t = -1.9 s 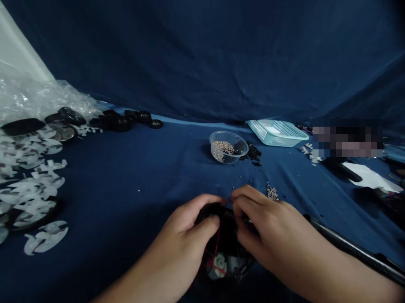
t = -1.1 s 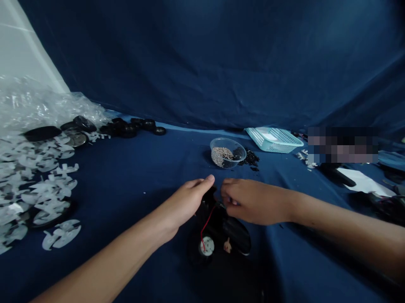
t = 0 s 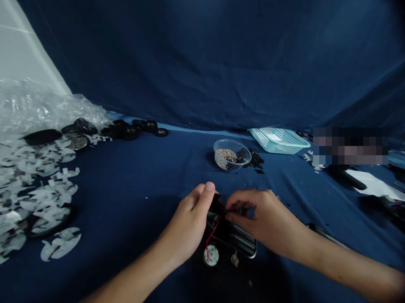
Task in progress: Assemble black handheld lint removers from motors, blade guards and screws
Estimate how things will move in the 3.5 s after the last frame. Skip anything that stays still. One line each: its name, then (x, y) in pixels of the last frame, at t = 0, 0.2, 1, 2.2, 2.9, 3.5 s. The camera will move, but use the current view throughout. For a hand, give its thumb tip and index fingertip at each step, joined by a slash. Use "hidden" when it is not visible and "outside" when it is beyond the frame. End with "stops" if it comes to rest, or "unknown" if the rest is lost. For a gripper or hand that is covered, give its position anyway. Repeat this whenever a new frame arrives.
open black lint remover housing with wired motor: (229, 231) (227, 226) (228, 224) (231, 215) (226, 213) (226, 215)
left hand: (211, 186)/(220, 199) (209, 190)/(223, 200) (208, 196)/(225, 200) (227, 202)/(226, 197) (221, 195)/(218, 191) (220, 202)/(220, 197)
right hand: (232, 214)/(225, 215) (234, 212)/(226, 212) (235, 211)/(223, 210) (236, 207)/(226, 210) (233, 206)/(226, 192) (232, 209)/(225, 196)

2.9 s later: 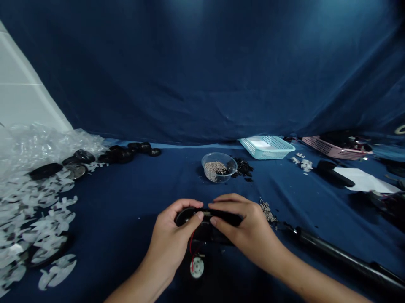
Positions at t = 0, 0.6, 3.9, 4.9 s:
left hand: (202, 210)/(201, 206) (201, 216)/(201, 212) (278, 207)/(286, 187) unknown

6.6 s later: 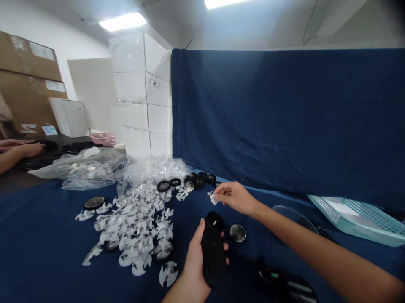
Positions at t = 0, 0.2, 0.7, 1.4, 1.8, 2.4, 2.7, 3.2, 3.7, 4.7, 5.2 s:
white plastic blade rotor: (213, 197) (224, 208) (232, 210) (225, 217) (223, 218) (223, 225) (225, 227) (213, 216) (217, 224) hidden hidden
round black blade guard with metal mesh: (237, 233) (237, 233) (237, 233) (237, 233) (237, 233) (237, 233) (237, 233) (237, 233) (242, 206) (226, 219) (223, 219)
left hand: (206, 221)/(222, 233) (206, 220)/(221, 230) (209, 222)/(223, 235) (207, 222)/(220, 230) (207, 222)/(219, 230) (210, 225)/(215, 227) (211, 225)/(217, 228) (202, 218)/(218, 228) (203, 219)/(226, 232) (210, 224)/(213, 219) (210, 222)/(206, 215)
right hand: (212, 197)/(213, 196) (224, 207)/(224, 207) (235, 211)/(232, 210) (226, 225)/(221, 209) (228, 222)/(220, 212) (229, 222)/(219, 213) (228, 225)/(221, 211) (237, 213)/(232, 208) (238, 219)/(233, 201) (228, 228)/(223, 204) (231, 216)/(220, 213)

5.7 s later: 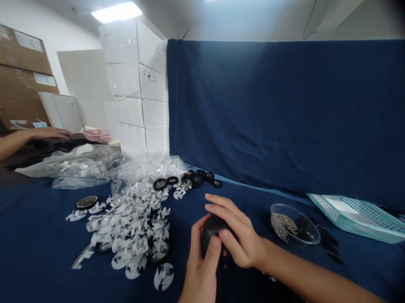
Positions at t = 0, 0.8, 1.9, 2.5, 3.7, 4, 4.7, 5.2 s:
open black lint remover housing with wired motor: (278, 283) (278, 283) (278, 283) (278, 283) (297, 291) (309, 299) outside outside
closed black lint remover body: (215, 244) (178, 246) hidden hidden hidden hidden hidden hidden
left hand: (215, 230)/(209, 216) (177, 228)/(181, 213) unknown
right hand: (220, 227)/(206, 203) (190, 227)/(168, 208) unknown

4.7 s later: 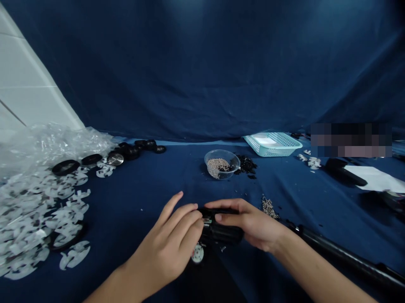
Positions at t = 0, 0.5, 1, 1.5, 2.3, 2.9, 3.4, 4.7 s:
open black lint remover housing with wired motor: (216, 226) (217, 221) (215, 220) (214, 220) (215, 220) (215, 220) (215, 221) (205, 226)
left hand: (194, 230)/(203, 226) (193, 224)/(210, 212) (190, 220)/(206, 211) (193, 223)/(209, 215) (192, 224)/(206, 217) (192, 223)/(207, 214) (193, 223)/(207, 214) (195, 221)/(203, 207)
right hand: (214, 218)/(204, 207) (215, 219)/(206, 204) (213, 220)/(206, 204) (211, 219)/(205, 202) (213, 221)/(205, 202) (214, 220)/(206, 202) (212, 217)/(205, 202) (210, 227)/(202, 210)

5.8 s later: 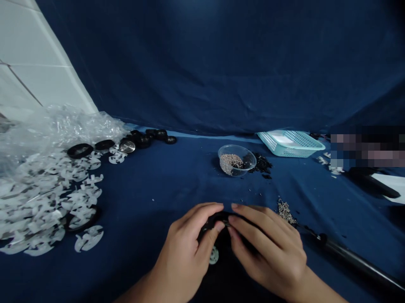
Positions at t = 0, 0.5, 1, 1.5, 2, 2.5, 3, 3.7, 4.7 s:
open black lint remover housing with wired motor: (225, 230) (223, 227) (220, 224) (214, 222) stops
left hand: (219, 223)/(225, 208) (217, 218)/(221, 205) (217, 219)/(218, 204) (219, 226)/(215, 209) (217, 226)/(211, 208) (217, 225)/(211, 207) (217, 225)/(211, 208) (220, 227)/(216, 208) (224, 232)/(213, 206)
right hand: (237, 231)/(228, 220) (231, 218)/(224, 215) (227, 213)/(222, 210) (225, 214)/(221, 213) (225, 215)/(218, 219) (223, 218)/(213, 216) (224, 215)/(214, 215) (223, 220)/(213, 216) (223, 220)/(215, 214)

